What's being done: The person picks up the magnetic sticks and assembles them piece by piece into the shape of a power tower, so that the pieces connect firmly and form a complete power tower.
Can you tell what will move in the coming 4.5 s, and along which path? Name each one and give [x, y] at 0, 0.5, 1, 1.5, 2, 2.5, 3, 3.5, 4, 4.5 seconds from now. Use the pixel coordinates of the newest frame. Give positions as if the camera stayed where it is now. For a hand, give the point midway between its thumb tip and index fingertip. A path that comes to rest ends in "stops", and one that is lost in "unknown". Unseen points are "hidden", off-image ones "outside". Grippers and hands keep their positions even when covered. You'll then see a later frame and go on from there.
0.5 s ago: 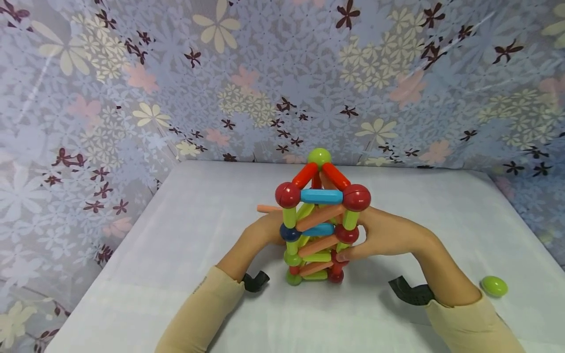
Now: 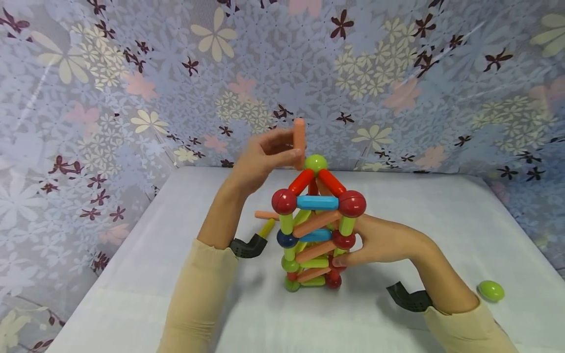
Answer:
long orange magnetic stick: [299, 143] [330, 146] [320, 153] [319, 153] [319, 153] [319, 153] [319, 153] [327, 141] [327, 144] [323, 135]
long orange magnetic stick: [267, 215] [267, 215] [267, 215] [267, 215] [273, 217] [261, 159] hidden hidden hidden hidden
left hand: [309, 150] [335, 151] [327, 156] [294, 175] [280, 216] [270, 159] [297, 161] [316, 157] [340, 136] [345, 149]

